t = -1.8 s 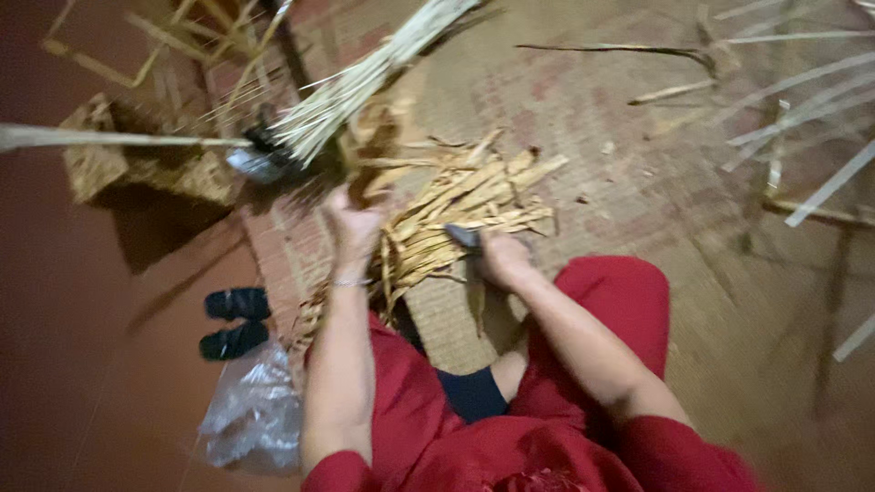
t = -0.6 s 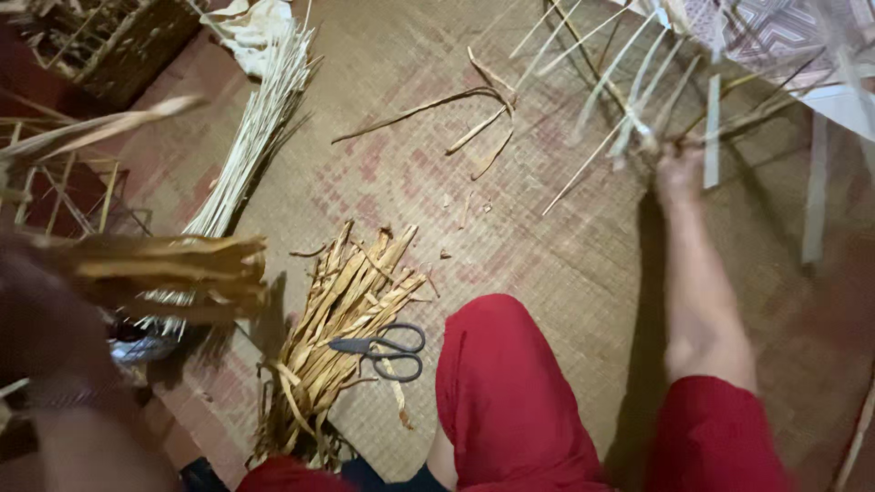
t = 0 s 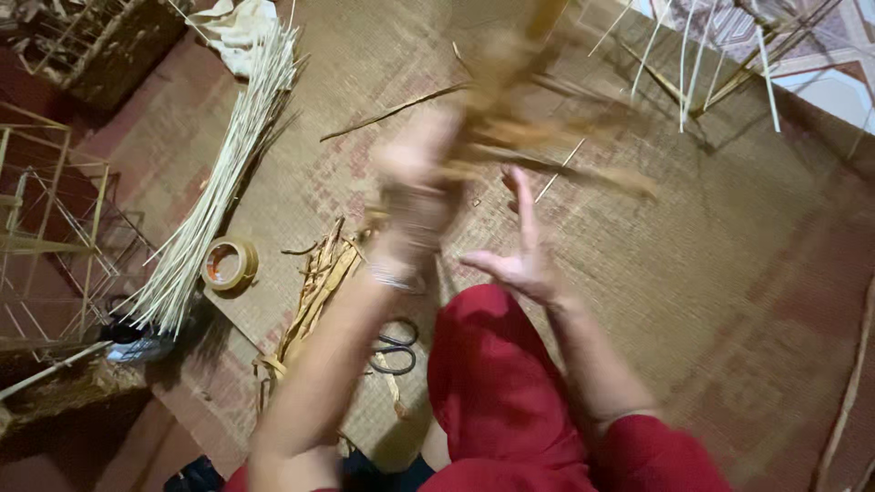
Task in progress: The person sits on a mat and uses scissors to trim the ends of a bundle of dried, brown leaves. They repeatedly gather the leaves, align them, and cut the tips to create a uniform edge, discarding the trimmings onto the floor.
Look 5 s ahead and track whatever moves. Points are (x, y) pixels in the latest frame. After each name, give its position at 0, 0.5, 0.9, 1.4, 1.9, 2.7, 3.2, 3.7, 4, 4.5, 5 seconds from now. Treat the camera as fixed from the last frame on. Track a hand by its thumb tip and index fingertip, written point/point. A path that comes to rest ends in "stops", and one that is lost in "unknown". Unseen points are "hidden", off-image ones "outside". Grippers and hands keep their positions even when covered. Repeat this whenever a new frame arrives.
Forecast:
long bundle of dried brown leaves: (499, 96) (648, 260) (643, 265) stops
large dark metal scissors: (387, 347) (387, 347) (387, 347) (387, 347) (387, 347) (349, 349) (367, 332) (364, 328) (366, 331) stops
single thin white stick: (561, 169) (561, 169) (561, 169) (584, 128) (458, 159) (118, 423) hidden hidden hidden (8, 397) hidden
left hand: (486, 152)/(482, 115) (564, 333)/(593, 279) (387, 327)/(379, 292) (338, 332)/(338, 315) (346, 324)/(348, 311) (275, 326)/(274, 325) (247, 323)/(247, 323) (252, 326)/(249, 324) (179, 344)/(175, 340) outside (41, 346)/(40, 350)
right hand: (490, 250)/(524, 175) (681, 254)/(676, 246) (680, 302)/(678, 320) (544, 173)/(572, 174) (509, 182)/(508, 181) (347, 320)/(352, 312) (388, 344)/(380, 313) (380, 339)/(370, 309) (378, 339)/(374, 313) (379, 343)/(371, 318) (378, 343)/(369, 319)

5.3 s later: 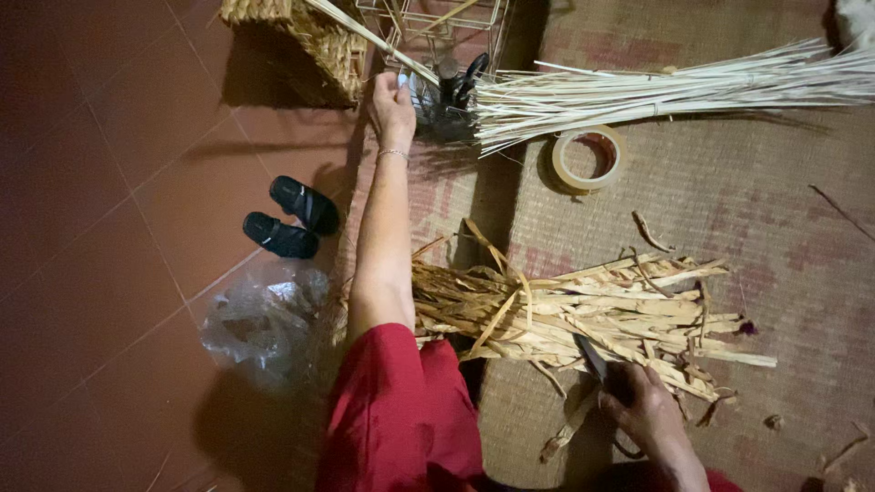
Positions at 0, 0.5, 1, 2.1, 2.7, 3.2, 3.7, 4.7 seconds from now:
large dark metal scissors: (604, 376) (621, 368) (625, 387) (791, 410) (780, 414) (693, 401) (701, 398) (691, 389)
short brown leaf strip: hidden hidden hidden (691, 355) (685, 370) (659, 326) (664, 340) (665, 334)
left hand: (403, 86)/(395, 78) (436, 201)/(438, 191) (582, 286)/(579, 283) (634, 364)/(635, 361) (655, 392)/(667, 367) (654, 358)/(649, 344) (667, 375)/(663, 359) (665, 368)/(652, 360)
right hand: (605, 395)/(619, 364) (602, 378)/(620, 361) (603, 387)/(609, 365) (736, 386)/(756, 367) (722, 383)/(745, 367) (704, 406)/(651, 356) (703, 409)/(650, 372) (697, 393)/(637, 374)

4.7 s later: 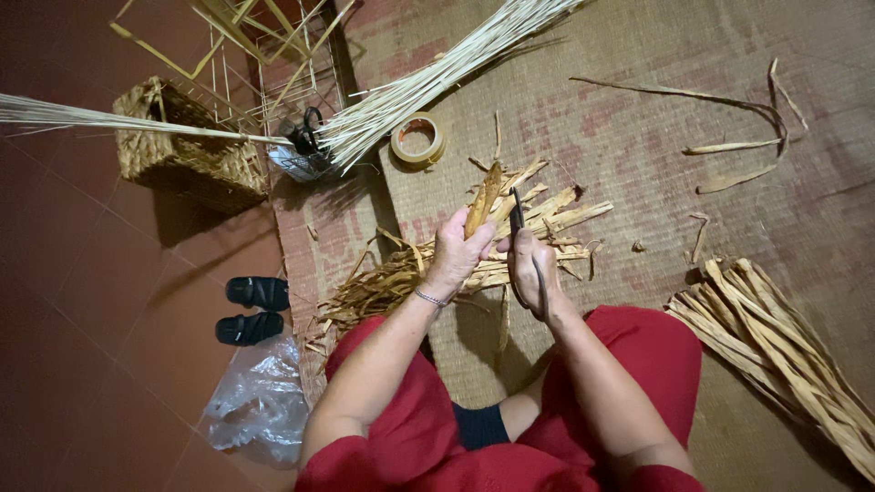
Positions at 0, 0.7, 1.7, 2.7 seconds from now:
large dark metal scissors: (518, 230) (515, 231) (534, 232) (584, 217)
short brown leaf strip: (483, 201) (476, 203) (478, 228) hidden
right hand: (523, 230)/(503, 247) (521, 232)/(503, 248) (524, 233)/(524, 225) (571, 207)/(566, 223)

